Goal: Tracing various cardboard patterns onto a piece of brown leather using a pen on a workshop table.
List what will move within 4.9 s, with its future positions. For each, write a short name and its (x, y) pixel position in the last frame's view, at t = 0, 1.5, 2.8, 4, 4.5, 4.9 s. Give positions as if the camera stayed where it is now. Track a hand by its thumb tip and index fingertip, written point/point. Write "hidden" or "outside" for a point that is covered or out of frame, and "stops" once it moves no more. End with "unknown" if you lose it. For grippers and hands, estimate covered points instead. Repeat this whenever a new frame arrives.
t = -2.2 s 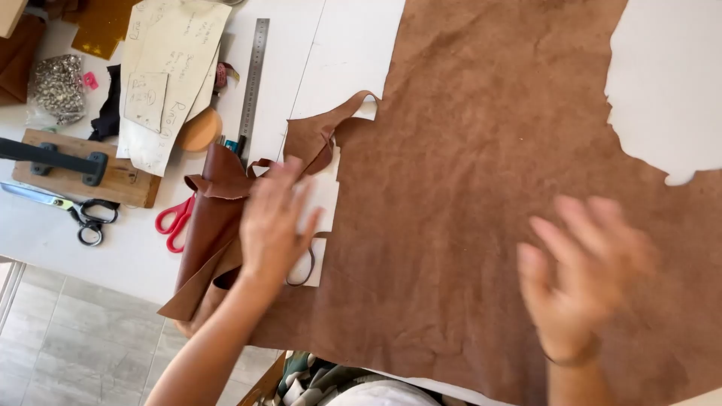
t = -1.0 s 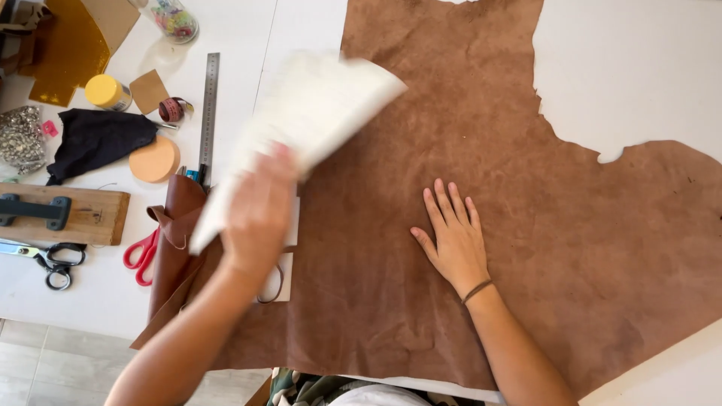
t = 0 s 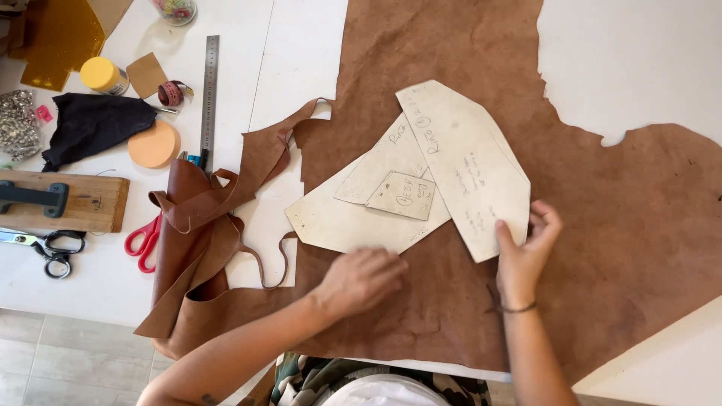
long six-sided cardboard pattern: (468, 164) (381, 240) (382, 222) (379, 234) (390, 220) (391, 212)
stack of cardboard patterns: (372, 197) (371, 95) (534, 158) (536, 164) stops
black pen: hidden hidden hidden (635, 225) (687, 274) (647, 247)
brown leather hide: (463, 192) (463, 192) (463, 192) (455, 190) (456, 176) (456, 175)
left hand: (402, 279)/(405, 263) (346, 108)/(342, 99) (220, 152)/(194, 161) (376, 164)/(368, 131) (385, 154)/(377, 123) (543, 291)/(551, 257)
right hand: (503, 222)/(538, 207) (386, 322)/(375, 290) (516, 213)/(548, 206) (603, 196)/(634, 189) (660, 240)/(691, 244) (641, 248)/(644, 228)

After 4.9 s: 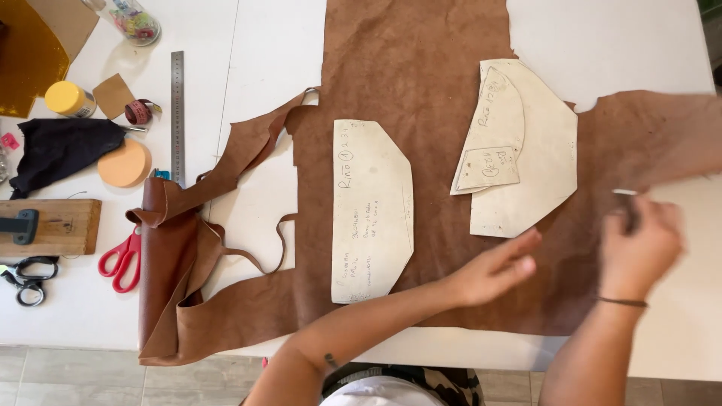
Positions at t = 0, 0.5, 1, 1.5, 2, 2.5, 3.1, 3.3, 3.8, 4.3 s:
black pen: (627, 212) (606, 198) (591, 199) (694, 248) (698, 295) (576, 254) (410, 238) (415, 235) (410, 238) (417, 234)
brown leather hide: (434, 164) (436, 168) (429, 167) (455, 161) (420, 165) (436, 162) (436, 162) (436, 162) (423, 164) (424, 164)
left hand: (528, 265)/(534, 232) (513, 216)/(519, 194) (506, 212)/(515, 194) (513, 216)/(530, 211) (548, 294)/(568, 261) (455, 222)/(464, 192) (367, 185)/(356, 151) (372, 189)/(367, 153) (287, 281)/(258, 271) (220, 263)/(201, 249)
right hand: (621, 214)/(621, 193) (586, 191)/(601, 195) (582, 192)/(592, 190) outside (690, 283)/outside (569, 232)/(560, 210) (381, 262)/(387, 216) (386, 257)/(395, 212) (384, 259)/(392, 219) (388, 257)/(400, 212)

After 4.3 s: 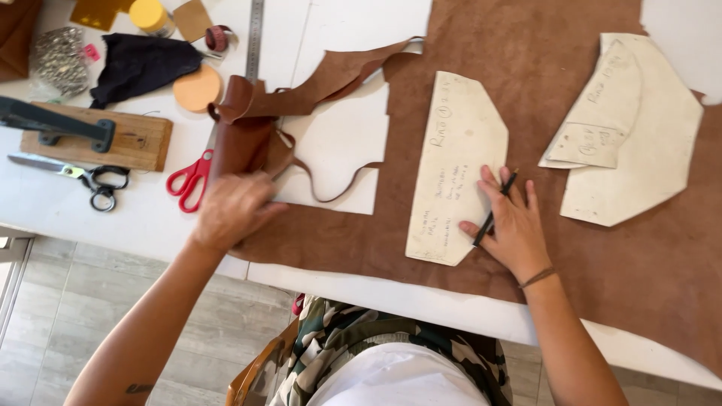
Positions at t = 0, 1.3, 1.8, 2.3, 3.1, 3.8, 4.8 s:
long six-sided cardboard pattern: (457, 169) (447, 173) (420, 184) (417, 186) stops
black pen: (495, 209) (495, 187) (475, 190) (474, 192) (459, 208) (459, 114) (446, 67)
left hand: (287, 205)/(274, 187) (370, 266)/(390, 238) (372, 266)/(383, 246) (437, 195)/(432, 148) (440, 196)/(447, 156) (452, 191)/(445, 154) (444, 157)/(431, 113)
right hand: (459, 227)/(479, 183) (453, 197)/(485, 165) (441, 194)/(459, 168) (435, 196)/(455, 174) (420, 222)/(437, 190) (451, 104)/(428, 100) (431, 67)/(428, 67)

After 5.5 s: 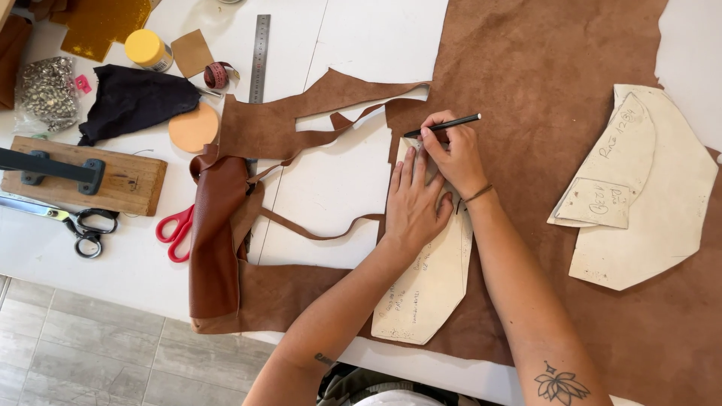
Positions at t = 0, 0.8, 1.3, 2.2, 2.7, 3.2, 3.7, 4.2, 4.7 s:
black pen: (442, 125) (484, 131) (484, 138) (515, 205) (511, 205) (499, 289) (498, 322) (490, 310) (467, 346)
left hand: (448, 195)/(445, 164) (449, 195)/(448, 159) (466, 217)/(455, 170) (471, 234)/(461, 176) (453, 296)/(459, 219) (448, 303)/(459, 219) (449, 301)/(459, 220) (423, 324)/(443, 289) (425, 326)/(446, 292)
right hand: (424, 127)/(423, 128) (465, 134)/(467, 135) (466, 139)/(468, 136) (496, 201)/(498, 200) (493, 203)/(496, 200) (482, 278)/(485, 275) (480, 310)/(483, 309) (475, 303)/(479, 302) (449, 333)/(452, 333)

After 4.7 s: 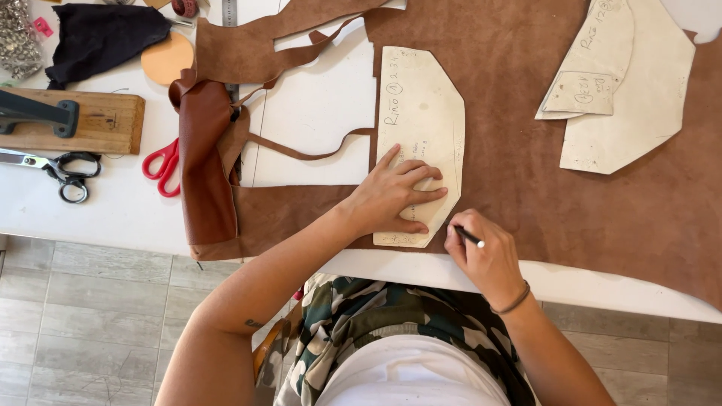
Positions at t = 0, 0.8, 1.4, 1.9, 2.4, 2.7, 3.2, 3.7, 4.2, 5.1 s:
black pen: (467, 235) (456, 257) (453, 255) (425, 249) (442, 246) (434, 250) (440, 252) (441, 253) (455, 215) (447, 227)
left hand: (425, 232)/(442, 194) (428, 232)/(444, 194) (427, 233)/(443, 195) (424, 228)/(444, 195) (425, 228)/(444, 195) (425, 228)/(444, 195) (426, 229)/(444, 195) (430, 220)/(441, 188) (426, 218)/(441, 186) (412, 239)/(433, 189)
right hand: (448, 225)/(452, 226) (435, 250)/(435, 251) (430, 250)/(432, 250) (408, 251)/(407, 244) (419, 252)/(418, 244) (415, 252)/(411, 247) (418, 256)/(415, 250) (428, 251)/(428, 255) (432, 219)/(445, 223) (418, 235)/(432, 230)

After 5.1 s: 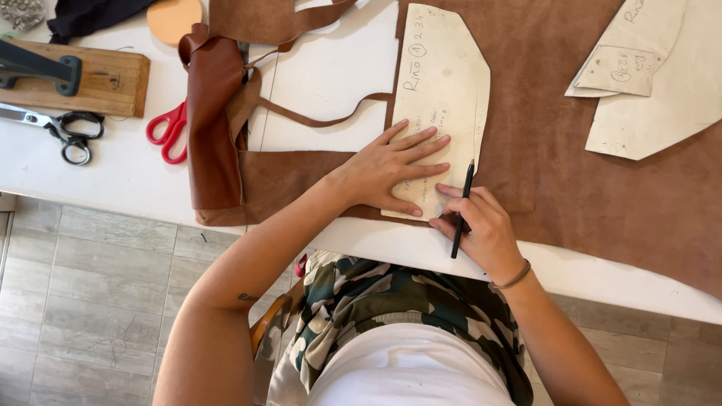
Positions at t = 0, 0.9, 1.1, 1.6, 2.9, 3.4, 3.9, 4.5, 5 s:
black pen: (463, 210) (463, 213) (462, 213) (461, 215) (428, 229) (450, 232) (476, 236) (462, 230) (460, 234)
left hand: (424, 221)/(449, 170) (427, 216)/(450, 171) (428, 215)/(450, 170) (425, 219)/(450, 171) (419, 208)/(448, 174) (424, 216)/(449, 173) (425, 216)/(449, 172) (427, 213)/(451, 172) (430, 199)/(446, 162)
right hand: (430, 217)/(446, 213) (436, 216)/(447, 216) (436, 216)/(447, 216) (434, 216)/(445, 217) (402, 224)/(404, 219) (422, 228)/(423, 222) (447, 231)/(451, 227) (436, 226)/(438, 224) (445, 228)/(445, 229)

